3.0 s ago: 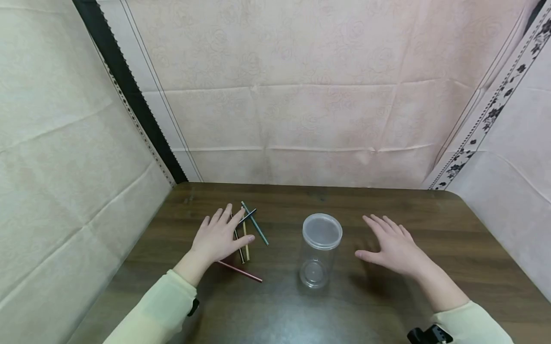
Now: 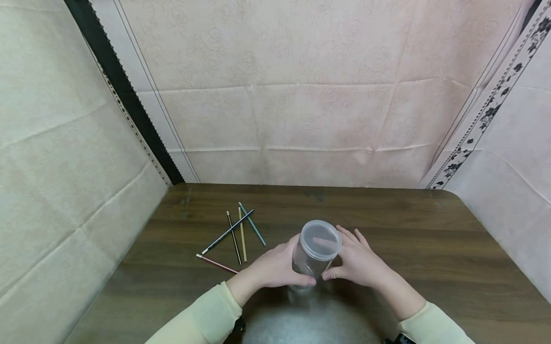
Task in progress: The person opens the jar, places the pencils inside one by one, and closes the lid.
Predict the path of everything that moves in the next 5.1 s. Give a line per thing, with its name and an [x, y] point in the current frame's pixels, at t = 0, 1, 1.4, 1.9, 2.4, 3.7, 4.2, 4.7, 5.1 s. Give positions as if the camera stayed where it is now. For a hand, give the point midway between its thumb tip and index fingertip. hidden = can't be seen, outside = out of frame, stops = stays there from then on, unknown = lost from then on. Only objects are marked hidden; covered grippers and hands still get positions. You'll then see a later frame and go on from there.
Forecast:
round translucent jar lid: [320, 239] [333, 244] [336, 245] [335, 244] [337, 242] [343, 251] [339, 242] [344, 243] [344, 247]
left hand: [311, 255] [313, 258] [307, 259] [305, 257] [306, 257] [309, 269] [310, 258] [313, 258] [313, 265]
right hand: [319, 259] [316, 263] [319, 261] [327, 247] [327, 239] [332, 251] [342, 227] [333, 236] [333, 244]

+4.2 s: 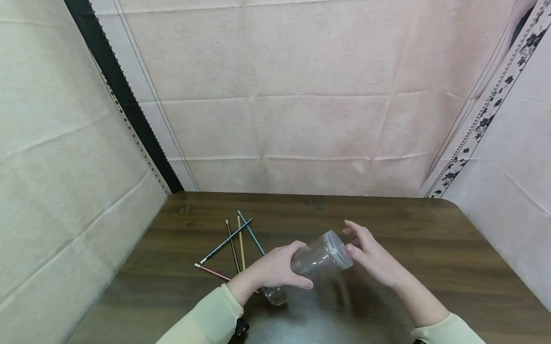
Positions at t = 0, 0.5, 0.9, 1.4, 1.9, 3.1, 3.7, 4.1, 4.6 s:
clear plastic jar: [305, 268] [307, 265] [307, 272] [305, 268] [308, 264] [307, 264] [309, 263] [313, 265] [317, 267]
round translucent jar lid: [338, 249] [343, 251] [344, 255] [340, 249] [343, 251] [341, 247] [345, 247] [347, 245] [351, 242]
right hand: [341, 234] [332, 244] [333, 252] [339, 232] [332, 243] [340, 237] [335, 242] [338, 240] [342, 237]

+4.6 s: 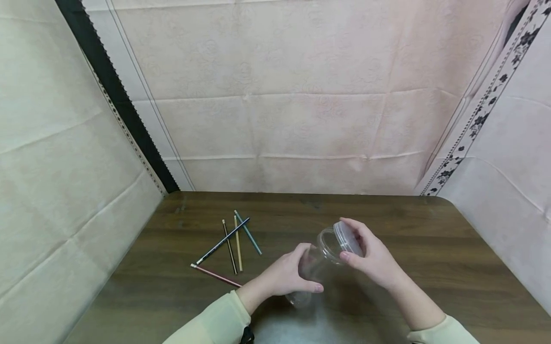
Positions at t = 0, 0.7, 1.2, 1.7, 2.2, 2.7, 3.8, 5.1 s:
round translucent jar lid: [348, 241] [343, 241] [350, 243] [358, 250] [358, 266] [359, 275] stops
right hand: [339, 236] [335, 239] [340, 240] [350, 247] [352, 266] [353, 275] [331, 255] [317, 262]

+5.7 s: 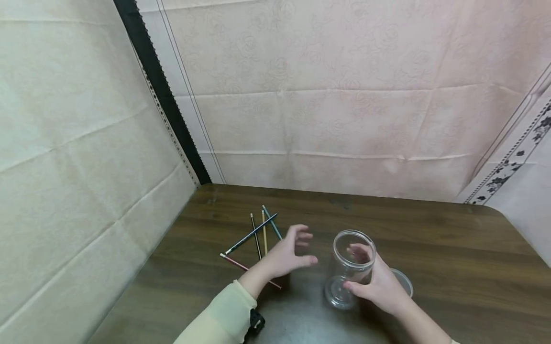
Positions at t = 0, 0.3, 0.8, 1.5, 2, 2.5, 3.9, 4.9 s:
dark blue pencil: [251, 233] [251, 233] [251, 233] [254, 233] [253, 233] [254, 232] [265, 208] [314, 201]
left hand: [311, 242] [287, 225] [263, 216] [255, 222] [252, 227] [257, 227] [266, 206] [309, 199]

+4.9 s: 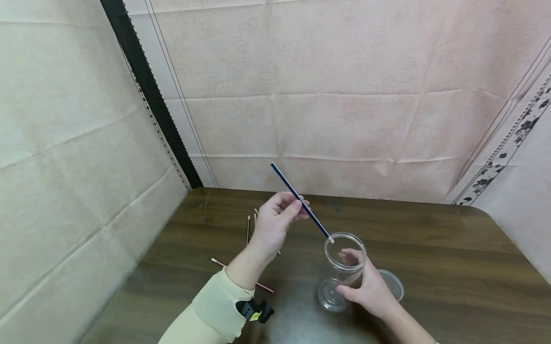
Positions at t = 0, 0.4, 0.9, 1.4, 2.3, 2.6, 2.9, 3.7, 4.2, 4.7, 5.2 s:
dark blue pencil: [303, 204] [317, 218] [344, 272] stops
left hand: [300, 202] [314, 215] [324, 230] [316, 226] [298, 246] [279, 253] [264, 260] [250, 277] [249, 278] [253, 275] [258, 273]

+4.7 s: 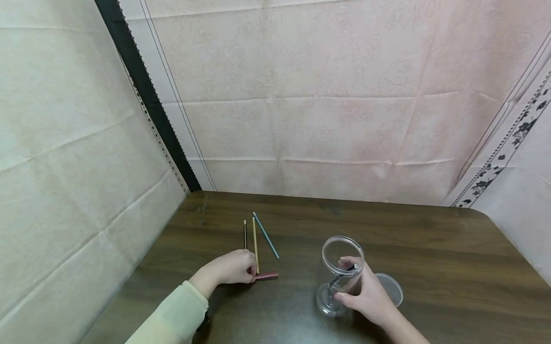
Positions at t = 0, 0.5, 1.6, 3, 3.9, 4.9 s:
red pencil: [244, 279] [248, 277] [250, 277] [297, 213] [327, 231] [329, 262]
left hand: [251, 279] [256, 277] [258, 276] [294, 203] [323, 222] [322, 232]

